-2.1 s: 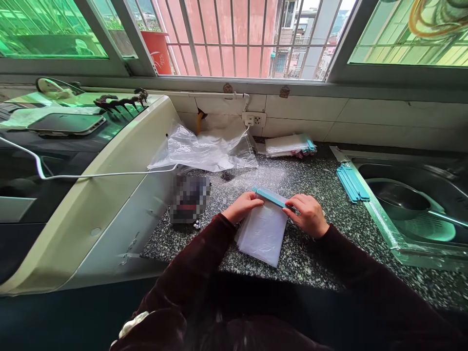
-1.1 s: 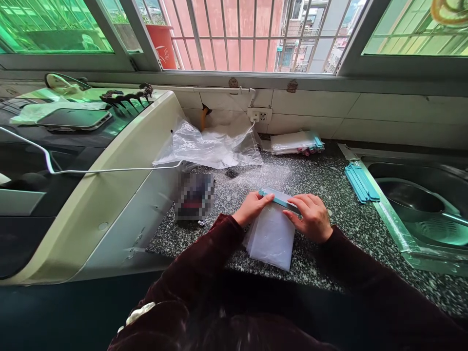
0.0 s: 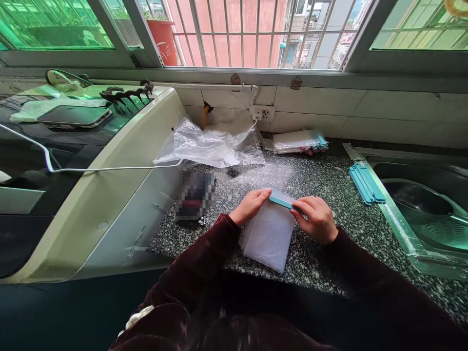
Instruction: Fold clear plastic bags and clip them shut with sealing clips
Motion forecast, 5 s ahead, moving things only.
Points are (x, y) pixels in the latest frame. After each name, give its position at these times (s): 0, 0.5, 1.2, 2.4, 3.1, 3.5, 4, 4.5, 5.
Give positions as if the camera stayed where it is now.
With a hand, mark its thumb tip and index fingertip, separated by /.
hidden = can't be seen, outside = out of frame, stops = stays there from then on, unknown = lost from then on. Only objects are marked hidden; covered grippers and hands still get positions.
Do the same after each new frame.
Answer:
folded clear plastic bag: (270, 234) (276, 235) (279, 236) (277, 232) (276, 229) (275, 227) (274, 225) (272, 223) (271, 220)
blue sealing clip: (283, 203) (284, 200) (284, 201) (283, 199) (283, 200) (285, 198) (287, 196) (300, 198) (311, 197)
left hand: (275, 190)/(272, 201) (274, 188)/(272, 202) (269, 189)/(275, 199) (270, 186)/(272, 199) (268, 184)/(269, 199) (267, 184)/(267, 198) (266, 183)/(266, 196) (263, 181)/(264, 195) (261, 180)/(264, 192)
right hand: (292, 208)/(291, 205) (294, 206)/(294, 201) (297, 206)/(294, 201) (295, 204)/(295, 200) (298, 205)/(298, 202) (302, 203)/(301, 200) (306, 201)/(306, 198) (313, 200)/(315, 195) (321, 197)/(322, 194)

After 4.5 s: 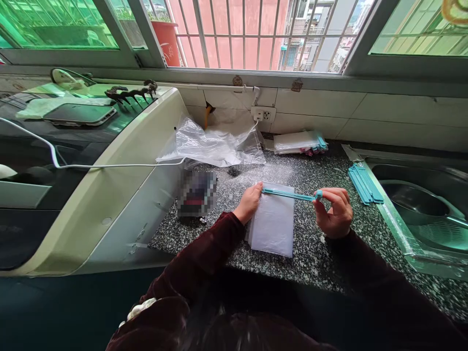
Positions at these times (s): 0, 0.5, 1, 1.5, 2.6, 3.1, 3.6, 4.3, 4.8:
folded clear plastic bag: (273, 221) (272, 219) (271, 217) (270, 215) (268, 213) (264, 213) (266, 218) (268, 216) (276, 219)
blue sealing clip: (300, 197) (311, 197) (311, 192) (311, 190) (306, 186) (304, 190) (307, 197) (308, 198) (319, 189)
left hand: (264, 180)/(265, 194) (262, 179)/(265, 191) (259, 177)/(263, 188) (257, 176)/(261, 187) (251, 175)/(259, 184) (254, 174)/(258, 184) (259, 176)/(260, 188) (264, 177)/(265, 188) (275, 196)/(274, 194)
right hand: (313, 199)/(315, 194) (320, 196)/(322, 193) (330, 192)/(329, 187) (336, 189)/(334, 185) (333, 185)/(331, 185) (323, 189)/(324, 186) (299, 201)/(303, 194) (303, 200)/(306, 198) (313, 190)/(316, 189)

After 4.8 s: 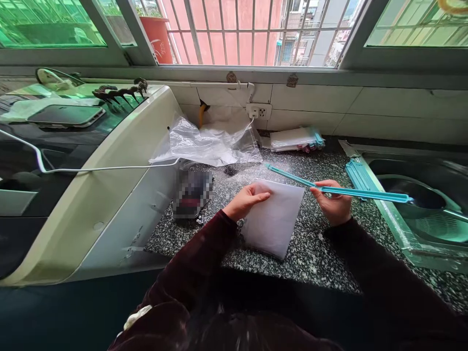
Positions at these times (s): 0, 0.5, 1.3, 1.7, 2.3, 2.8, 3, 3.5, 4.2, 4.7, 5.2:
folded clear plastic bag: (273, 218) (273, 221) (271, 217) (267, 212) (268, 212) (269, 216) (270, 218) (273, 224) (272, 226) (272, 228) (270, 230)
blue sealing clip: (316, 186) (308, 196) (302, 199) (297, 192) (298, 193) (298, 196) (299, 198) (302, 201) (294, 195) (288, 195) (280, 197)
left hand: (272, 195)/(271, 192) (274, 195)/(273, 197) (269, 189)/(267, 191) (265, 186)/(260, 188) (265, 186)/(262, 188) (269, 188)/(264, 191) (271, 191)/(265, 194) (275, 195)/(268, 200) (276, 196)/(273, 199) (277, 197)/(273, 203) (274, 200)/(268, 201)
right hand: (310, 187)/(314, 186) (301, 197)/(303, 195) (297, 201)/(299, 197) (302, 199)/(305, 192) (323, 189)/(322, 186) (318, 193)/(318, 190) (314, 195)/(315, 195) (303, 200)/(304, 198) (295, 202)/(293, 197) (291, 201)/(289, 196) (287, 204)/(282, 198)

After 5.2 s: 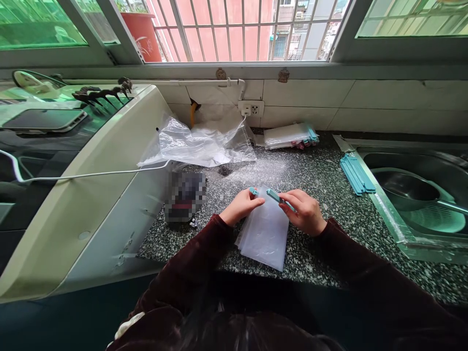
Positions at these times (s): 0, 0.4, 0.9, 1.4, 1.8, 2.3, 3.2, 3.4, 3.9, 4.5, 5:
folded clear plastic bag: (265, 230) (266, 230) (267, 231) (268, 231) (268, 225) (268, 225) (271, 223) (270, 217) (274, 206) (268, 219) (268, 212)
blue sealing clip: (274, 196) (270, 196) (269, 197) (269, 199) (272, 198) (273, 199) (277, 195) (281, 192) (285, 188) (278, 194) (273, 188)
left hand: (268, 200)/(262, 201) (261, 199)/(258, 198) (266, 193)/(258, 199) (263, 193)/(258, 199) (261, 193)/(258, 194) (261, 197)/(257, 196) (268, 201)/(255, 203) (270, 208)/(263, 208) (266, 204)/(258, 210) (266, 195)/(260, 200) (259, 186)/(256, 188)
right hand: (281, 203)/(277, 197) (278, 203)/(273, 197) (277, 204)/(272, 197) (276, 205)/(271, 199) (286, 200)/(286, 188) (286, 204)/(285, 205) (290, 199)/(290, 201) (292, 198)/(292, 199) (298, 193)/(299, 193) (292, 200)/(293, 201) (286, 201)/(289, 200)

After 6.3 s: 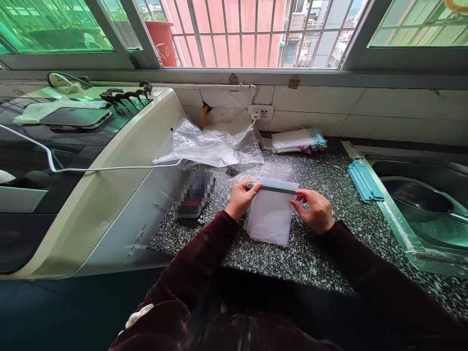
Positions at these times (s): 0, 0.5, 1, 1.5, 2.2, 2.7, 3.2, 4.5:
folded clear plastic bag: (271, 213) (273, 210) (288, 160) (294, 136) stops
blue sealing clip: (276, 189) (279, 186) (302, 143) (313, 133) (311, 135) stops
clear plastic bag: hidden hidden hidden hidden hidden (206, 145) (216, 153) (280, 214)
left hand: (265, 184)/(259, 191) (271, 179)/(262, 187) (280, 153)/(274, 157) (285, 142)/(273, 134) (237, 143)/(237, 144) (191, 154)/(185, 151) (199, 155)/(193, 151) (255, 188)/(253, 195)
right hand: (293, 199)/(293, 193) (296, 193)/(296, 191) (314, 158)/(316, 160) (312, 140)/(317, 141) (281, 139)/(284, 141) (207, 156)/(206, 150) (212, 141)/(212, 144) (322, 198)/(314, 197)

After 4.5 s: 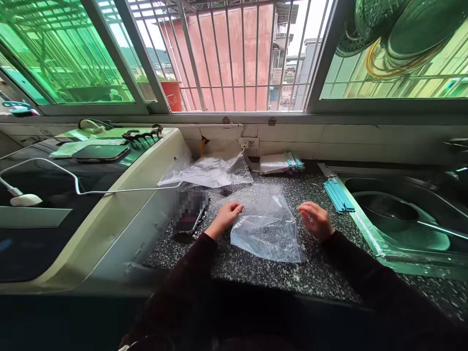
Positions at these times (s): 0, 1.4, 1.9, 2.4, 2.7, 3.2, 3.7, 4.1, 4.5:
clear plastic bag: (267, 227) (276, 239) (274, 237) (269, 237) (262, 235) (263, 239) (263, 251) (256, 251) (251, 238)
left hand: (244, 204)/(243, 211) (248, 237)/(245, 248) (247, 243)/(245, 256) (237, 246)/(232, 260) (230, 249)/(223, 264) (236, 214)/(236, 211) (252, 230)/(246, 233) (255, 203)/(250, 207) (239, 192)/(236, 198)
right hand: (301, 210)/(295, 210) (244, 223)/(254, 226) (249, 217)/(250, 220) (242, 203)/(245, 205) (261, 190)/(263, 192) (277, 201)/(284, 208) (273, 206)/(275, 208) (258, 201)/(262, 204) (281, 208)/(286, 215)

